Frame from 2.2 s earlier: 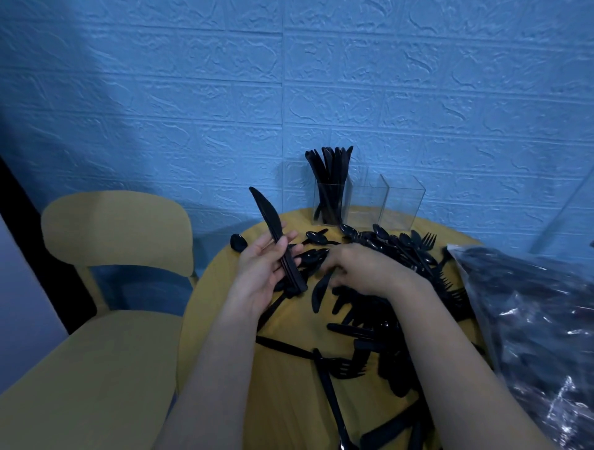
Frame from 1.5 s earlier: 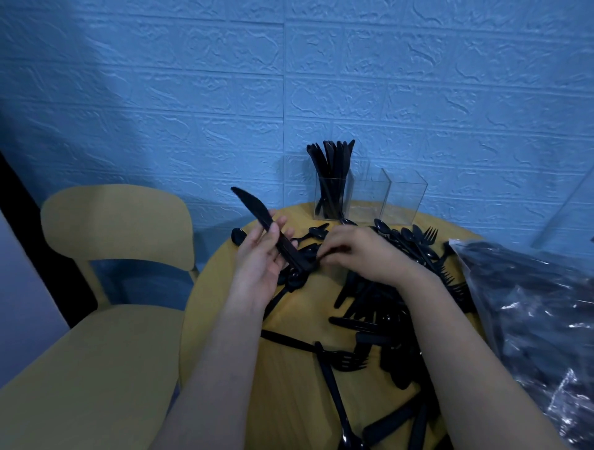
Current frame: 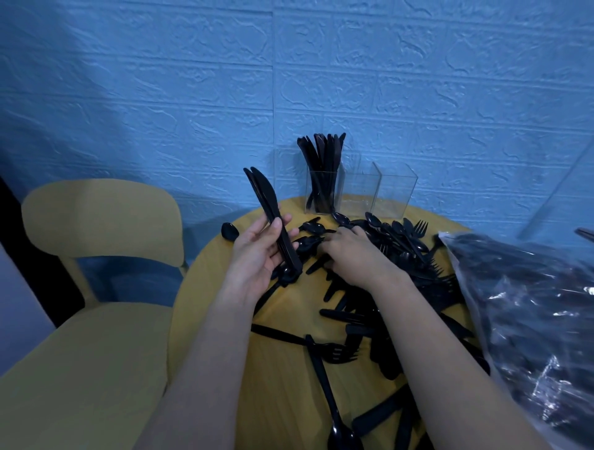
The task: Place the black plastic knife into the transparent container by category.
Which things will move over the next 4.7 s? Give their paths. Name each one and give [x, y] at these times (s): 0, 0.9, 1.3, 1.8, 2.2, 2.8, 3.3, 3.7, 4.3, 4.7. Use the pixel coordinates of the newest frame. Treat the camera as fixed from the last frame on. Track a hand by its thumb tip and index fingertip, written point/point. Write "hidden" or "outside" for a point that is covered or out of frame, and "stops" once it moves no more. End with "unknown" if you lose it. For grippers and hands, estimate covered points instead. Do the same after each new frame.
bunch of black plastic knives: [276, 221] [276, 224] [261, 225] [267, 221] [274, 222] [274, 221] [273, 223] [271, 225] [272, 224] [278, 226]
black plastic fork: hidden [356, 187] [306, 258] [301, 268] stops
black plastic knife: hidden [336, 262] [336, 262] [336, 262] [330, 258] [339, 218] [346, 216] [327, 229] [322, 208] [322, 196]
left hand: [281, 222]/[284, 205] [281, 225]/[284, 210] [264, 219]/[266, 207] [272, 221]/[275, 208] [278, 221]/[281, 206] [279, 222]/[283, 208] [278, 223]/[281, 210] [276, 223]/[278, 211] [277, 224]/[279, 213] [283, 226]/[287, 213]
right hand: [325, 255]/[314, 249] [379, 173]/[383, 170] [321, 232]/[324, 221] [342, 247]/[331, 247] [346, 280]/[326, 265] [336, 222]/[324, 214] [358, 186]/[351, 189] [334, 200]/[331, 202] [338, 173]/[343, 175] [316, 160]/[329, 160]

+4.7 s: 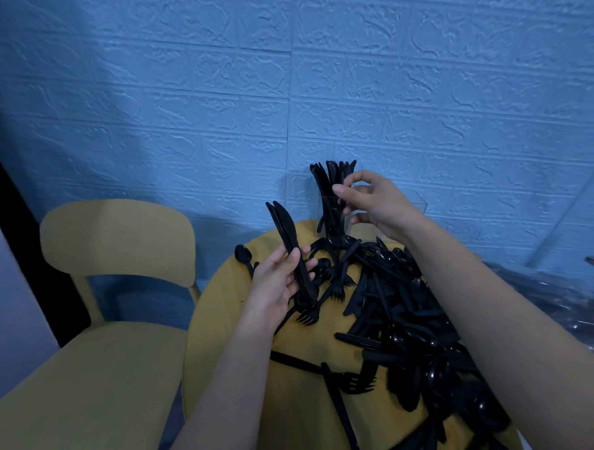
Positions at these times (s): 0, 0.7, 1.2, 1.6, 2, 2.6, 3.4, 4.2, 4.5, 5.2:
bunch of black plastic knives: [294, 251] [322, 259] [311, 256] [311, 256] [303, 252] [312, 255] [338, 240] [338, 196] [337, 193] hidden
black plastic knife: [338, 223] [326, 254] hidden hidden hidden hidden hidden hidden hidden hidden
black plastic knife: hidden hidden [353, 299] [346, 286] [338, 268] [331, 244] [342, 235] hidden hidden hidden
left hand: [299, 251]/[303, 239] [327, 261]/[336, 247] [316, 258]/[320, 245] [317, 257]/[320, 242] [307, 253]/[312, 241] [317, 256]/[321, 241] [341, 247]/[352, 240] [321, 207]/[324, 194] [324, 214]/[324, 197] [314, 266]/[318, 252]
right hand: [333, 188]/[345, 189] [314, 216]/[326, 218] [354, 298]/[343, 288] [359, 304]/[345, 290] [340, 274]/[339, 267] [326, 218]/[331, 219] [333, 222]/[337, 222] [335, 186]/[344, 180] [348, 189]/[356, 179] [355, 303]/[341, 290]

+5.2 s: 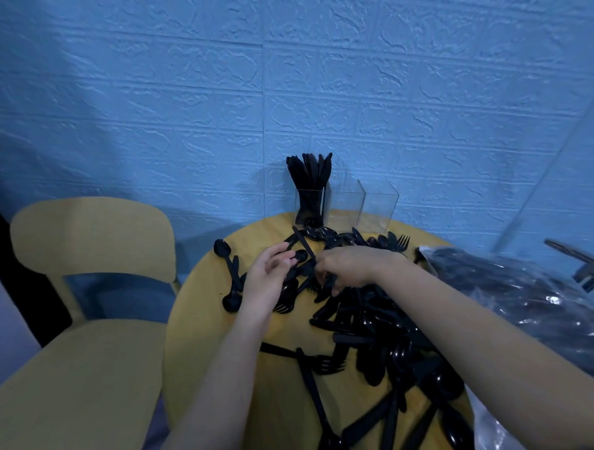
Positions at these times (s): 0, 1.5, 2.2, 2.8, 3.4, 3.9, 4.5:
black plastic knife: [328, 283] [278, 243] [281, 243] [282, 243] [276, 240] [250, 237] [307, 247]
pair of black plastic knives: hidden hidden [336, 297] [335, 294] [324, 289] [315, 265] [321, 245]
left hand: [289, 258]/[292, 245] [289, 258]/[297, 244] [290, 259]/[299, 243] [292, 258]/[301, 243] [288, 256]/[296, 240] [267, 246]/[272, 231] [317, 263]/[331, 255]
right hand: [329, 291]/[317, 280] [319, 310]/[318, 299] [353, 327]/[340, 290] [334, 307]/[318, 284] [322, 296]/[316, 284] [326, 273]/[326, 268] [317, 235]/[314, 235]

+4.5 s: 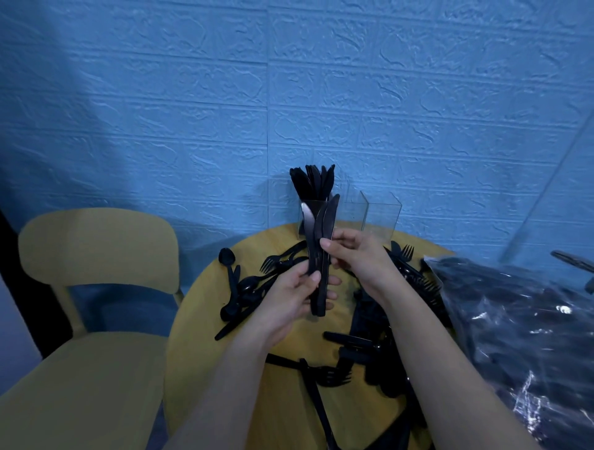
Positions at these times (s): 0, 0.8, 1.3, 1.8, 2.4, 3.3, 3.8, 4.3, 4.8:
black plastic knife: [311, 255] [308, 258] [317, 262] [298, 251] [294, 250] [296, 249] [293, 249] [291, 250] [281, 246]
pair of black plastic knives: [325, 252] [327, 257] [327, 264] [301, 252] [296, 250] [298, 250] [295, 249] [293, 251] [283, 245]
black plastic knife: hidden hidden hidden hidden hidden hidden [325, 345] [322, 342] [326, 332]
black plastic fork: [301, 366] [301, 366] [301, 366] [301, 366] [301, 366] [301, 366] [301, 366] [290, 340] [276, 335]
pile of black plastic cutlery: [376, 325] [376, 325] [376, 325] [376, 325] [387, 333] [391, 335] [386, 344] stops
left hand: [320, 271]/[335, 263] [315, 270]/[326, 263] [324, 273]/[341, 272] [308, 264]/[318, 262] [303, 261]/[313, 260] [306, 261]/[314, 259] [302, 258]/[310, 257] [299, 256]/[308, 256] [290, 253]/[300, 252]
right hand: [320, 243]/[317, 243] [325, 241]/[324, 241] [321, 248]/[324, 246] [362, 262]/[367, 263] [344, 299]/[340, 273] [336, 307]/[328, 292] [334, 333]/[310, 320] [328, 324]/[310, 320] [332, 325]/[324, 323]

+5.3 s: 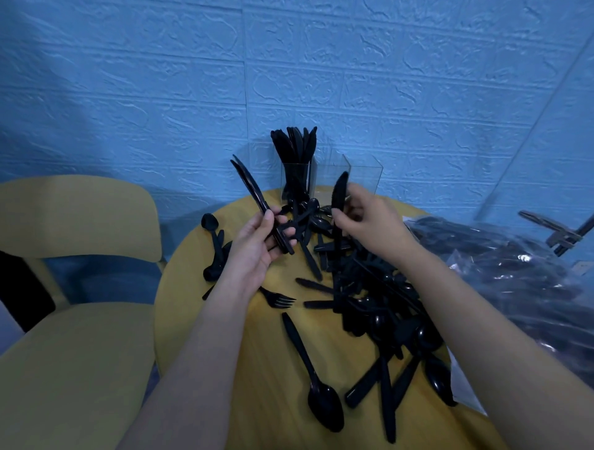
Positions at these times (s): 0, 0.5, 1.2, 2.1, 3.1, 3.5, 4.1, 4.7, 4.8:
black plastic knife: [265, 207] [287, 209] [300, 227] [275, 210] [272, 210] [266, 208] [271, 218] [287, 222] [288, 223]
pair of black plastic knives: [265, 206] [289, 209] hidden hidden hidden hidden hidden hidden hidden
black plastic knife: [338, 225] [317, 205] [310, 233] [283, 215] [280, 214] [275, 212] [280, 221] hidden hidden
black plastic knife: hidden hidden hidden hidden [322, 256] [325, 258] [320, 228] [301, 222] [299, 224]
pile of black plastic cutlery: [369, 288] [369, 288] [369, 288] [357, 265] [359, 260] [352, 259] stops
left hand: [273, 211]/[284, 209] [293, 220]/[304, 218] [315, 235]/[324, 231] [286, 217]/[295, 209] [285, 217]/[292, 209] [280, 214]/[287, 208] [285, 224]/[290, 218] [298, 229]/[308, 224] [299, 232]/[308, 225]
right hand: [330, 211]/[336, 208] [306, 198]/[314, 196] [304, 192]/[309, 211] [315, 268]/[331, 239] [321, 273]/[330, 239] [312, 247]/[311, 227] [319, 222]/[309, 213] [302, 215]/[299, 208] [298, 216]/[298, 210]

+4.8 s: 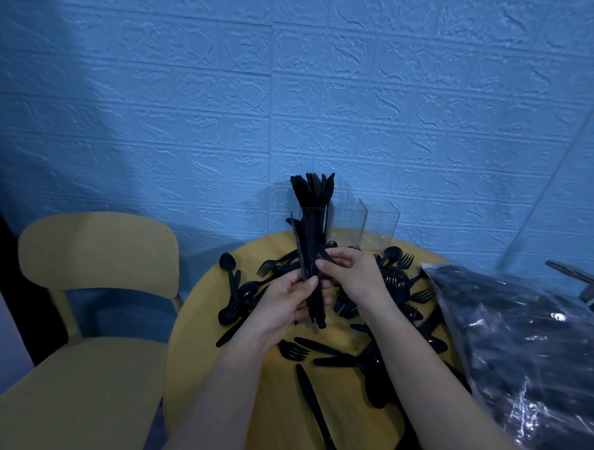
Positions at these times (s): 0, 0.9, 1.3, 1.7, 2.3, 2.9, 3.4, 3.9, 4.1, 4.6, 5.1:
black plastic knife: [305, 268] [297, 265] [313, 266] [340, 224] [351, 178] [323, 204] hidden hidden hidden hidden hidden
pile of black plastic cutlery: [371, 320] [371, 320] [371, 320] [371, 320] [371, 320] [371, 320] [403, 253] [415, 272] [414, 282] [397, 290] [381, 292]
left hand: [316, 277]/[325, 271] [308, 270]/[316, 263] [317, 274]/[327, 268] [334, 240]/[345, 242] [332, 200]/[331, 190] [307, 220]/[317, 213] [345, 289]/[351, 276] [294, 283]/[302, 271] [280, 278]/[286, 269] [259, 271]/[268, 262] [264, 283]/[265, 269]
right hand: [316, 261]/[316, 255] [310, 261]/[312, 267] [309, 264]/[317, 269] [328, 224]/[338, 227] [350, 171]/[349, 182] [319, 204]/[329, 196] [396, 275]/[395, 268] [393, 302]/[392, 293] [390, 307]/[391, 300] [381, 297]/[380, 294] [365, 285]/[355, 271]

